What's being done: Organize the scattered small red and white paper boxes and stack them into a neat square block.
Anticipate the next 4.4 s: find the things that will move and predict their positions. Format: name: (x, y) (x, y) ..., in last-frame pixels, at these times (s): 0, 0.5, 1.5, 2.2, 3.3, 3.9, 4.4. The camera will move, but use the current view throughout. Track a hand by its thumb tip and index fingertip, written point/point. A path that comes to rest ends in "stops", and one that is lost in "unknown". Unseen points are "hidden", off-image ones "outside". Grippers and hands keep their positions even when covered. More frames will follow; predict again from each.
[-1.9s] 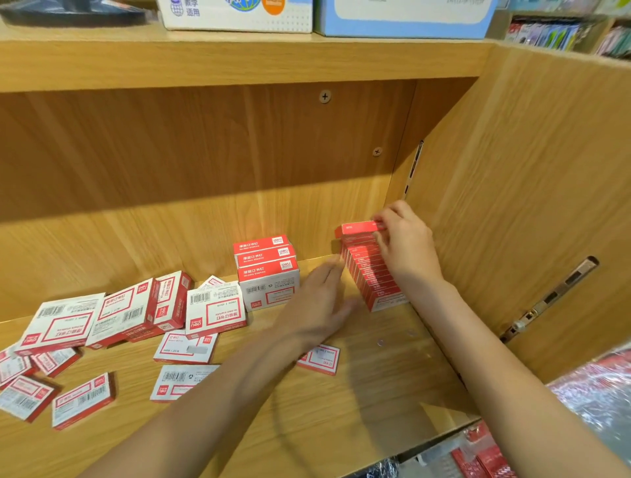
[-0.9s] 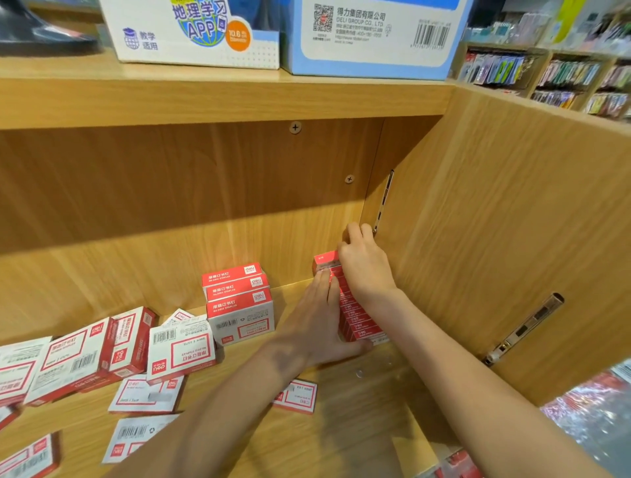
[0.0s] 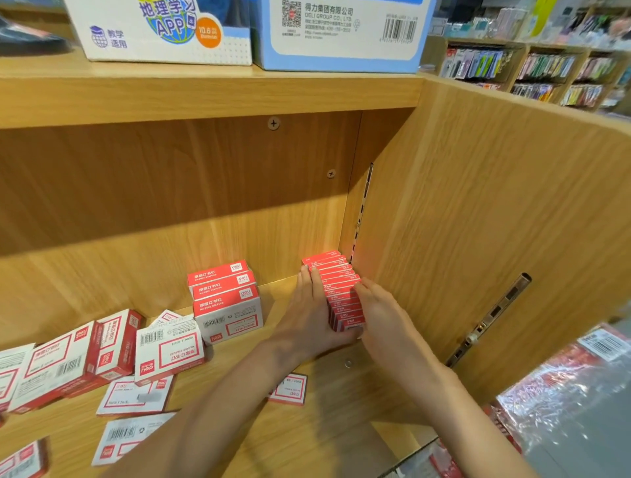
tiny red and white box: (288, 388) (288, 388) (276, 390) (220, 392) stops
small red and white box: (135, 395) (135, 395) (135, 395) (135, 395) (138, 419) (250, 366) (366, 327)
small red and white box: (130, 438) (130, 438) (144, 465) (114, 453) (87, 461) (218, 405) (364, 345)
small red and white box: (21, 463) (21, 463) (21, 463) (24, 475) hidden outside outside
left hand: (368, 331)/(318, 263) (358, 342)/(326, 258) (186, 389)/(212, 367) outside/(53, 433) outside/(104, 411) (197, 406)/(201, 385) (318, 369)/(325, 331)
right hand: (347, 301)/(341, 270) (374, 341)/(360, 293) (256, 403)/(260, 371) outside/(130, 415) (132, 439)/(139, 420) (240, 392)/(238, 361) (388, 357)/(381, 322)

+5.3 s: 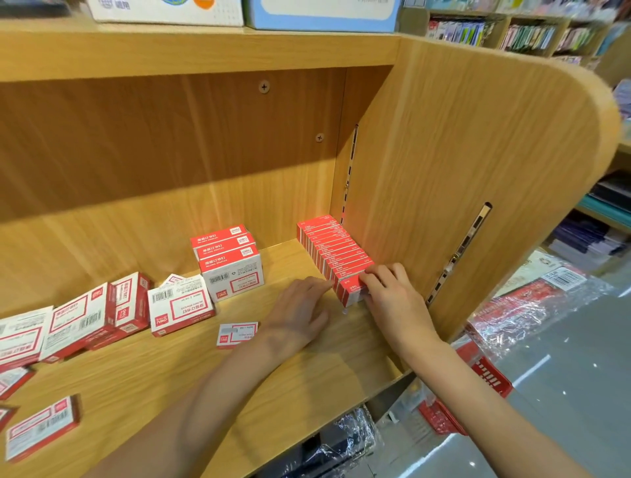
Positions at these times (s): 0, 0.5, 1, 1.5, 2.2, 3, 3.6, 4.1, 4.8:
row of small red boxes: (334, 254) (334, 254) (334, 254) (327, 252) (329, 260) (328, 259) (333, 269) (334, 269) (328, 264)
small red and white box: (356, 282) (353, 281) (340, 288) (301, 280) (296, 233) (314, 219) (322, 222) (318, 225) (316, 223)
left hand: (332, 304)/(337, 274) (332, 284)/(332, 277) (328, 294)/(322, 271) (295, 278)/(288, 279) (278, 266)/(283, 254) (291, 241)/(294, 224) (303, 232)/(303, 222) (303, 238)/(302, 232) (321, 269)/(312, 234)
right hand: (368, 313)/(365, 284) (363, 293)/(363, 281) (368, 289)/(364, 272) (327, 260)/(327, 240) (315, 242)/(312, 223) (316, 244)/(323, 216) (320, 251)/(326, 231) (326, 248)/(331, 224) (340, 251)/(333, 239)

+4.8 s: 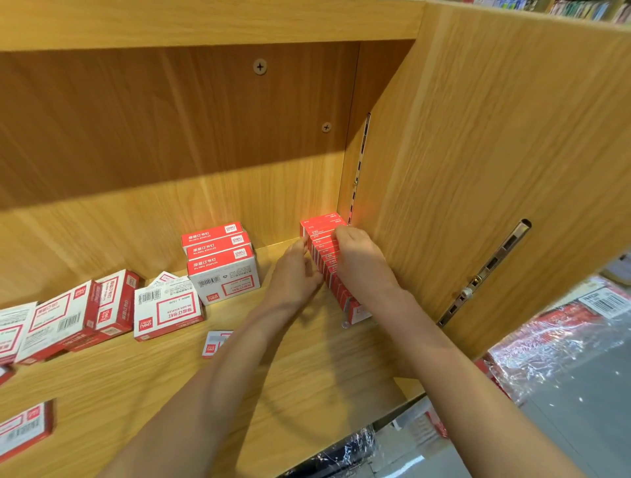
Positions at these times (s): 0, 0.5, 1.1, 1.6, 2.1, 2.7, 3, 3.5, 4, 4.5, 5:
tiny red and white box: (217, 344) (217, 344) (217, 344) (217, 344) (217, 344) (211, 352) (214, 356) (218, 363) stops
small red and white box: (357, 314) (375, 337) (360, 311) (358, 306) (350, 311) (353, 309) (353, 309) (353, 309) hidden hidden hidden
large red and white staple box: (168, 307) (168, 307) (168, 307) (168, 307) (168, 307) (168, 307) (171, 321) (169, 327) (256, 292) (269, 286) (281, 239)
left hand: (323, 272)/(316, 233) (358, 335)/(326, 257) (348, 304)/(328, 254) (345, 302)/(325, 254) (302, 306)/(301, 266) (138, 383)/(158, 341) (78, 401)/(100, 349) (74, 378)/(72, 331) (133, 333)/(141, 299) (206, 311)/(188, 263) (210, 285)/(189, 236)
right hand: (344, 255)/(338, 241) (363, 342)/(361, 273) (369, 304)/(356, 279) (364, 294)/(354, 268) (350, 285)/(343, 258) (189, 352)/(191, 318) (172, 347)/(171, 305) (156, 361)/(164, 307) (250, 307)/(254, 293) (281, 282)/(281, 268) (275, 236)/(276, 223)

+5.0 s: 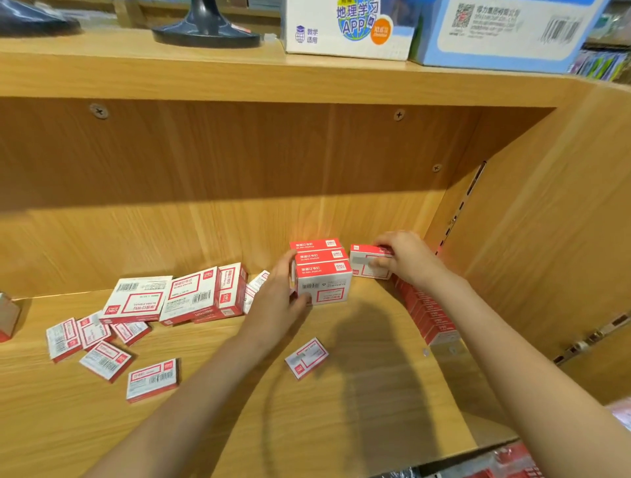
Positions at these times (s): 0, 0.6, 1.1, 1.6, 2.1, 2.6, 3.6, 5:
large red and white staple box: (372, 261) (362, 252) stops
small red and white box: (260, 282) (260, 282) (260, 282) (261, 291) (271, 323) (307, 331) (300, 325) (454, 333)
small red and white box: (250, 299) (250, 299) (250, 299) (250, 299) (242, 319) (250, 320) (263, 347) (447, 343)
left hand: (310, 290)/(300, 245) (313, 293)/(301, 244) (258, 289)/(258, 258) (183, 337)/(189, 294) (220, 356)/(237, 330) (233, 349)/(251, 327) (251, 347)/(259, 340) (390, 364)/(393, 335)
right hand: (368, 258)/(369, 246) (369, 249)/(375, 233) (349, 259)/(344, 248) (249, 319)/(260, 303) (268, 340)/(264, 319) (303, 349)/(300, 322) (307, 320)/(298, 312) (449, 346)/(449, 325)

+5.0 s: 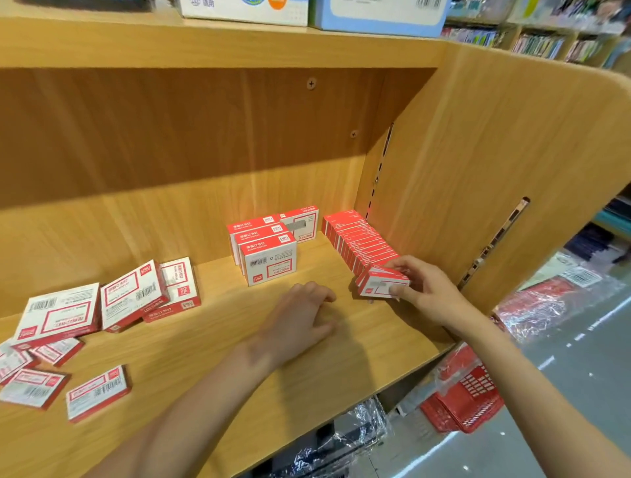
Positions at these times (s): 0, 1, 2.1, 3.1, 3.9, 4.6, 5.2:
tiny red and white box: (263, 340) (263, 340) (229, 328) (173, 360) stops
small red and white box: (97, 392) (97, 392) (104, 383) (123, 379) stops
large red and white staple box: (133, 295) (133, 295) (133, 295) (133, 292) (185, 299) (297, 271) (317, 234)
small red and white box: (384, 286) (396, 292) (392, 293) (392, 293) (392, 293) hidden hidden
left hand: (340, 316)/(339, 291) (386, 296)/(379, 294) (137, 361)/(135, 350) (127, 336)/(113, 299) (163, 335)/(158, 292) (228, 295)/(230, 258) (263, 254)/(258, 241)
right hand: (386, 289)/(383, 270) (405, 303)/(407, 282) (219, 338)/(208, 319) (154, 283)/(184, 272) (196, 297)/(192, 252) (304, 259)/(313, 260) (323, 230)/(321, 219)

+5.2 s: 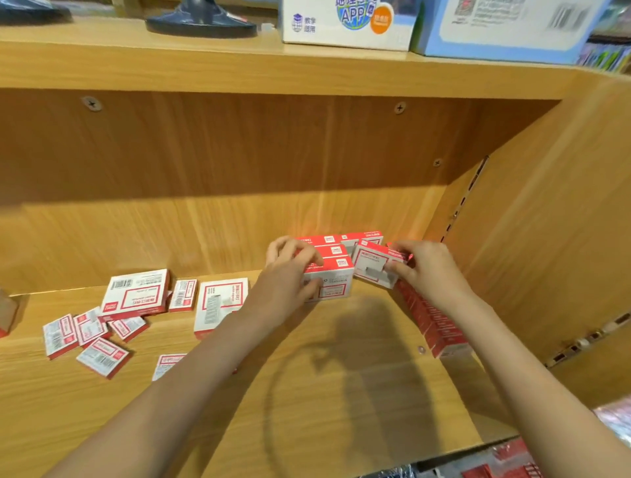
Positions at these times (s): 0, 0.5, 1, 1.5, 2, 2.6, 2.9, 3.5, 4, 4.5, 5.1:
tiny red and white box: (217, 363) (217, 363) (217, 363) (217, 363) (217, 363) (217, 363) (217, 363) (242, 337) (219, 344) (224, 286) hidden
small red and white box: (169, 367) (169, 367) (169, 367) (169, 367) (169, 367) (169, 367) (169, 367) (169, 367) (195, 358) (202, 298) hidden
large red and white staple box: (379, 264) (366, 255) stops
large red and white staple box: (221, 306) (221, 306) (218, 307) (235, 319) (330, 298) (329, 292) (323, 293) (323, 293) (323, 293) (323, 293) hidden
large red and white staple box: (135, 294) (135, 294) (135, 294) (135, 294) (135, 294) (135, 294) (135, 294) (155, 297) (160, 305) (133, 287) (282, 295)
left hand: (319, 276)/(316, 260) (320, 278)/(315, 261) (226, 333)/(220, 288) (230, 326)/(228, 307) (311, 314)/(298, 261) (315, 308)/(296, 240) (260, 306)/(248, 259) (154, 333)/(151, 291) (155, 330)/(162, 296) (125, 295)/(127, 281) (265, 297)/(260, 275)
right hand: (386, 261)/(386, 248) (371, 252)/(375, 237) (279, 289)/(268, 277) (257, 330)/(252, 302) (341, 301)/(352, 255) (342, 301)/(339, 271) (340, 274)/(340, 258) (235, 350)/(231, 321) (214, 360)/(209, 337) (219, 300)/(215, 275) (287, 299)/(292, 275)

